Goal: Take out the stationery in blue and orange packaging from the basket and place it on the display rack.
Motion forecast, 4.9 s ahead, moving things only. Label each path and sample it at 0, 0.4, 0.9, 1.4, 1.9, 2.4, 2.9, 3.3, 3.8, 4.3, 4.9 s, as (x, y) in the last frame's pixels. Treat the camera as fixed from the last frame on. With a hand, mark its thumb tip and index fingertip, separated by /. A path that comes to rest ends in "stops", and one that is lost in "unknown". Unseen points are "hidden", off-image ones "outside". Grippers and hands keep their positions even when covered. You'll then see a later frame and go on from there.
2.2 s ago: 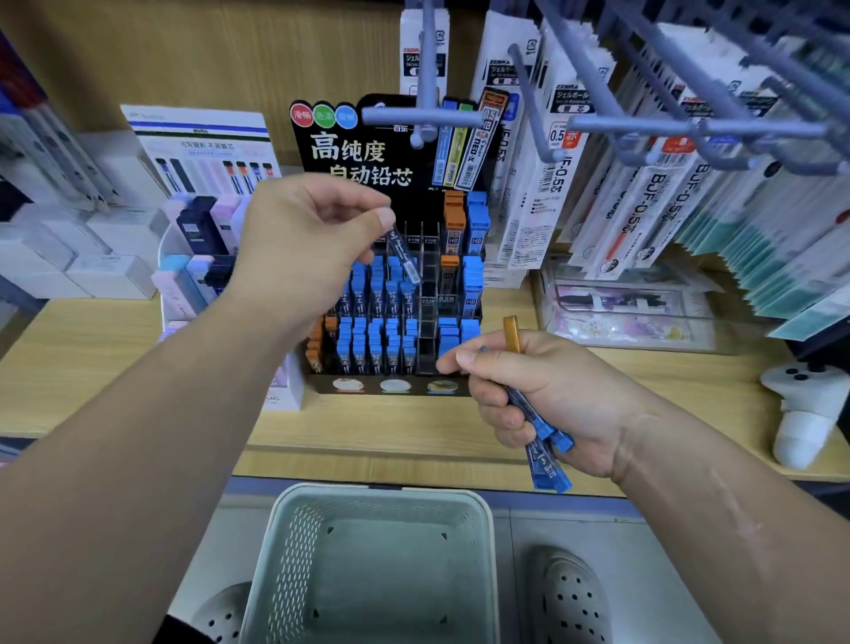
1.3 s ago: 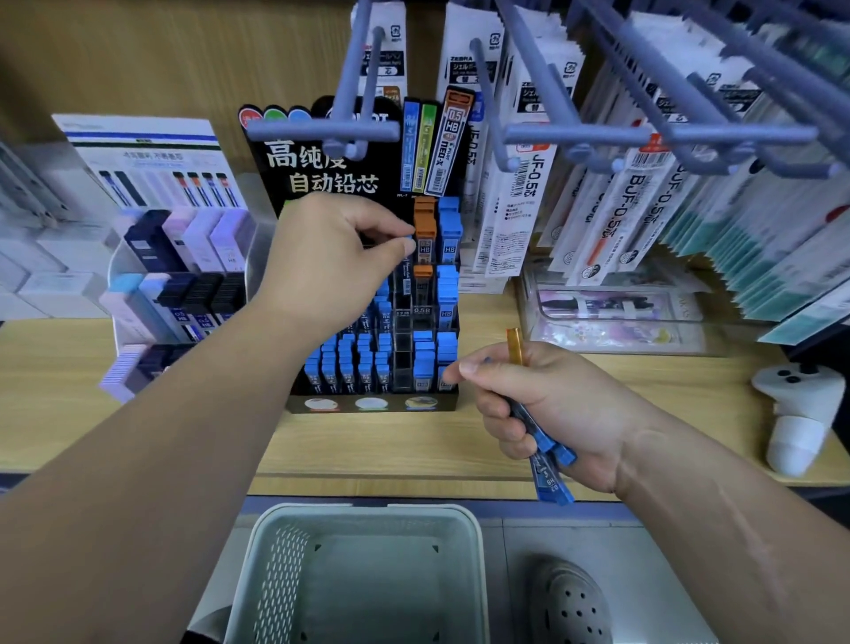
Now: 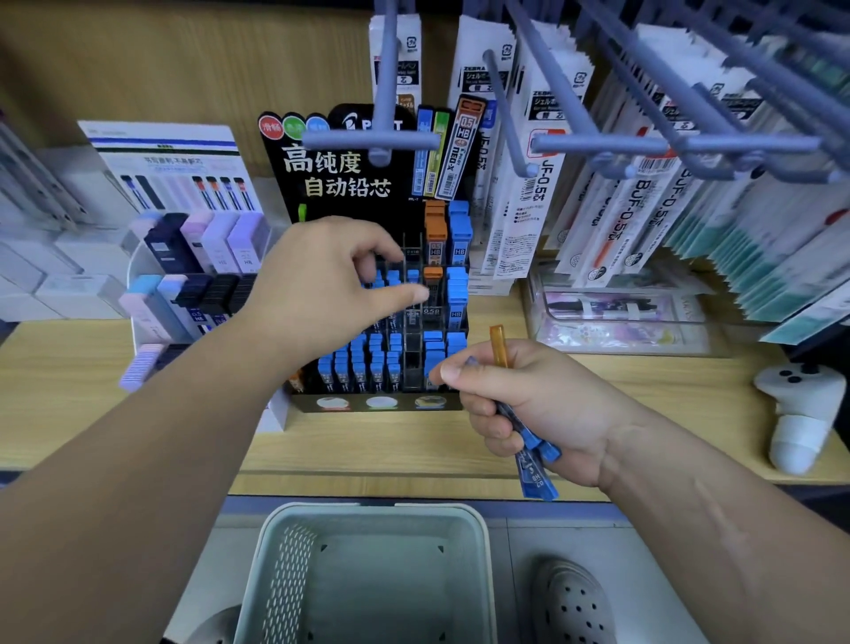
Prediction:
orange pencil lead case: (499, 349) (468, 375) (360, 258) (343, 332) (325, 423) (281, 367) (260, 332) (298, 337) (304, 341) (299, 338) (269, 346)
wide blue pencil lead case: (531, 470) (517, 483) (492, 460) (414, 460) (435, 492) (434, 484) (454, 482) (461, 483) (472, 480) (467, 484) (455, 492)
left hand: (426, 288)/(402, 262) (469, 357)/(468, 354) (313, 265)/(287, 267) (324, 374)/(321, 271) (311, 371)/(333, 353) (272, 336)/(270, 324) (259, 298)/(245, 296) (296, 316)/(287, 315) (301, 324)/(301, 320) (294, 314)/(292, 309) (266, 317)/(259, 312)
right hand: (438, 377)/(436, 389) (410, 408)/(422, 408) (419, 339)/(406, 356) (352, 346)/(352, 363) (314, 412)/(340, 429) (332, 391)/(328, 406) (354, 391)/(348, 408) (362, 392)/(355, 408) (370, 389)/(365, 401) (365, 391)/(361, 404) (350, 400)/(346, 415)

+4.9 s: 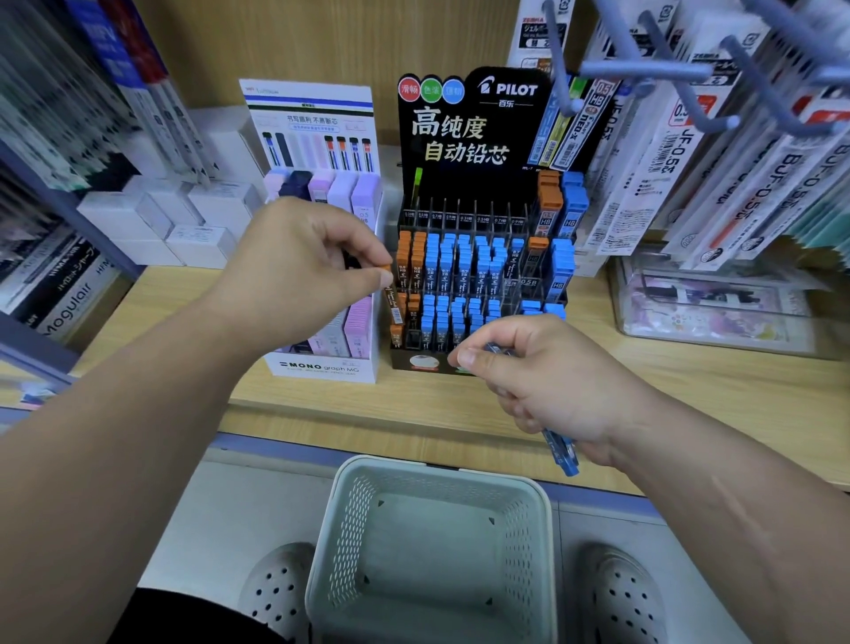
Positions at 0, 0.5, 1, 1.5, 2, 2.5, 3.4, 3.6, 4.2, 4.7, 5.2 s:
orange pencil lead case: (392, 296) (385, 294) (401, 311) (403, 316) (405, 319) (401, 317) stops
wide blue pencil lead case: (560, 449) (558, 448) (559, 449) (562, 450) (564, 452) (563, 451) (536, 453) (540, 452) (543, 449) hidden hidden
left hand: (391, 269)/(387, 264) (379, 267)/(379, 263) (403, 296)/(404, 296) (402, 311)/(401, 310) (409, 326)/(398, 324) (400, 313)/(399, 313) (397, 311)/(399, 308) (399, 311)/(401, 308) (405, 318)/(404, 310) (396, 318)/(400, 315) (397, 316)/(398, 319)
right hand: (459, 354)/(456, 368) (457, 354)/(453, 368) (457, 354)/(453, 368) (459, 353)/(455, 366) (460, 354)/(456, 367) (462, 352)/(456, 366) (437, 355)/(427, 351) (439, 354)/(432, 350) (447, 349)/(436, 345) (412, 369)/(392, 320) (432, 371)/(386, 317)

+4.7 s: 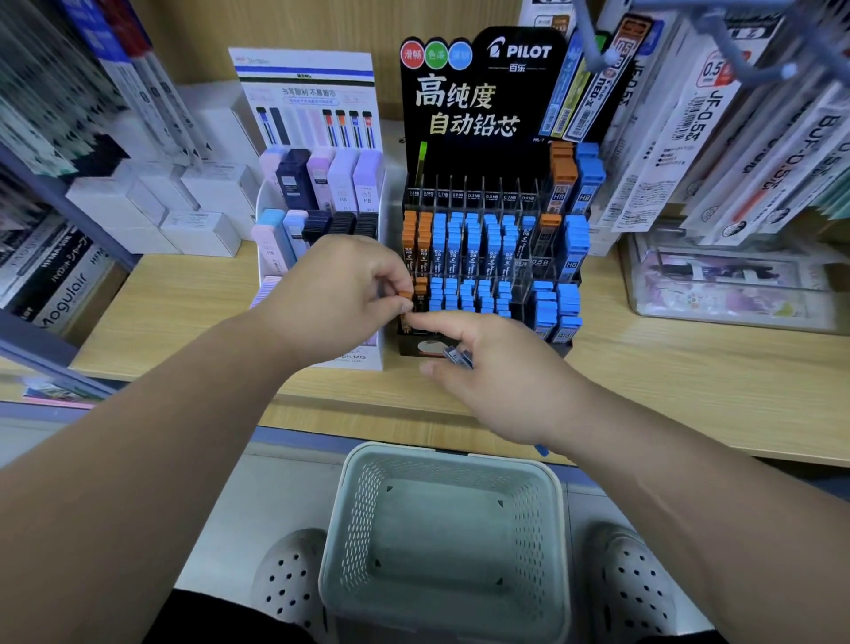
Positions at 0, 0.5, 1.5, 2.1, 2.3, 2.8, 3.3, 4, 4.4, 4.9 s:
orange pencil lead case: (405, 301) (404, 301) (396, 266) (419, 283) (420, 295) hidden hidden hidden hidden hidden
slim blue pencil lead case: hidden hidden hidden hidden hidden hidden (596, 311) (581, 235) (539, 223) (528, 243)
wide blue pencil lead case: hidden hidden hidden hidden hidden (611, 363) (598, 370) (625, 383) (649, 379) (649, 371)
left hand: (403, 303)/(407, 300) (405, 301)/(405, 304) (388, 228)/(387, 233) (415, 260)/(417, 263) (423, 276)/(423, 277) (439, 261)/(430, 274) (573, 331)/(568, 305) (571, 212)/(575, 201) (532, 185)/(544, 170) (531, 224)/(538, 222)
right hand: (422, 356)/(400, 305) (442, 356)/(393, 302) (500, 367)/(400, 281) (503, 301)/(480, 282) (506, 301)/(494, 292) (620, 216)/(615, 264) (614, 209)/(580, 258) (605, 248)/(600, 258) (637, 242)/(619, 269) (651, 236)/(630, 258)

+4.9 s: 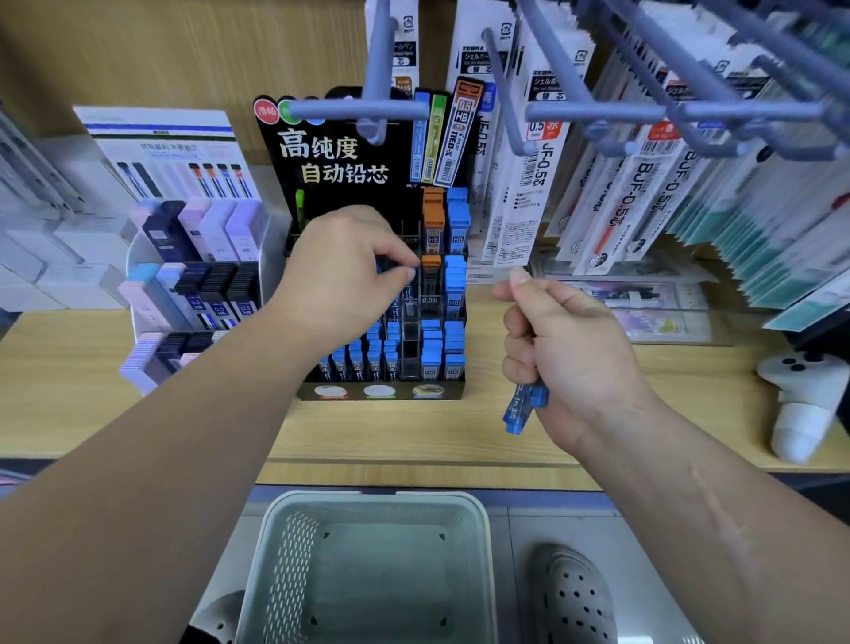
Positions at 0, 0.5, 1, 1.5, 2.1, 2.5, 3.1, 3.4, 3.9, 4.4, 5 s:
slim blue pencil lead case: hidden hidden (499, 342) (446, 299) (405, 279) (411, 280) (405, 283) hidden hidden hidden hidden
wide blue pencil lead case: (519, 405) (495, 361) (506, 347) (518, 351) (531, 373) (525, 360) (496, 320) (429, 301) (417, 294) (428, 301) (426, 299)
slim blue pencil lead case: hidden hidden hidden hidden hidden hidden hidden (502, 319) (533, 335) (549, 337) (550, 339)
left hand: (410, 265)/(416, 263) (428, 244)/(424, 256) (468, 357)/(472, 356) (403, 294)/(416, 284) (395, 244)/(410, 236) (408, 261)/(405, 246) (462, 343)/(456, 349) (386, 284)/(392, 289) (414, 279)/(424, 268) (427, 274)/(433, 273) (423, 269)/(430, 269)
right hand: (511, 274)/(492, 297) (517, 269)/(502, 252) (538, 249)/(520, 249) (573, 253)/(542, 264) (571, 240)/(544, 270) (566, 244)/(540, 266) (529, 257)/(511, 234) (520, 258)/(489, 240) (527, 270)/(497, 261) (542, 276)/(513, 264) (538, 281)/(510, 270)

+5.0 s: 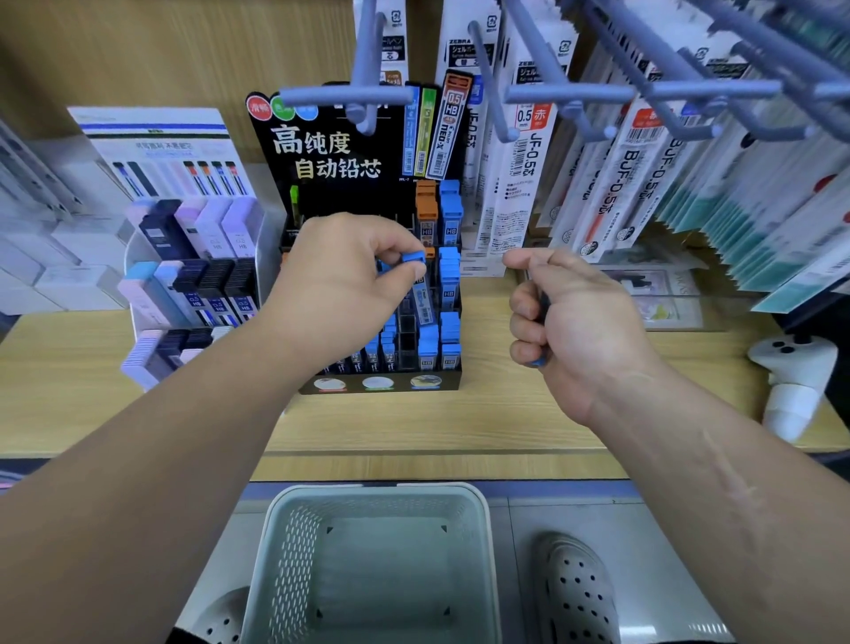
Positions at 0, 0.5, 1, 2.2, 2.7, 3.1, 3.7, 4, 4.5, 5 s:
wide blue pencil lead case: (421, 289) (426, 290) (420, 272) (422, 277) (428, 292) (432, 304) (395, 275) (402, 284) (415, 270) (431, 282)
slim blue pencil lead case: (543, 325) (545, 324) (548, 322) (540, 324) (540, 326) (520, 333) (471, 336) (474, 337) (478, 339) (516, 308)
left hand: (417, 260)/(424, 260) (425, 261)/(428, 262) (418, 247)/(421, 249) (420, 248)/(422, 248) (428, 264)/(432, 264) (440, 288)/(442, 285) (390, 247)/(390, 250) (398, 257)/(402, 261) (413, 248)/(418, 232) (431, 271)/(437, 253)
right hand: (530, 269)/(503, 259) (532, 270)/(506, 259) (537, 266)/(507, 258) (527, 275)/(498, 267) (523, 281)/(492, 274) (507, 288)/(468, 295) (452, 343)/(415, 294) (454, 341)/(419, 304) (459, 341)/(424, 300) (505, 312)/(493, 325)

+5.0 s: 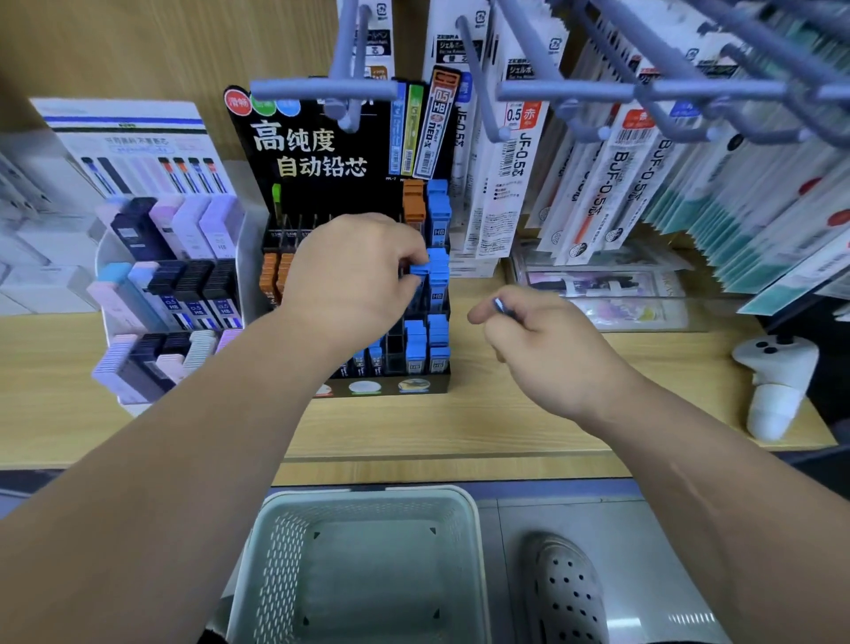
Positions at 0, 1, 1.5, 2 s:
wide blue pencil lead case: (418, 284) (401, 268) hidden hidden
slim blue pencil lead case: (505, 311) (390, 312) (416, 256) (395, 280)
left hand: (418, 273)/(425, 254) (353, 317)/(338, 321) (349, 291)/(343, 280) (380, 286)/(359, 263)
right hand: (494, 315)/(482, 328) (394, 290)/(391, 297) (435, 237)/(442, 216) (403, 274)/(400, 258)

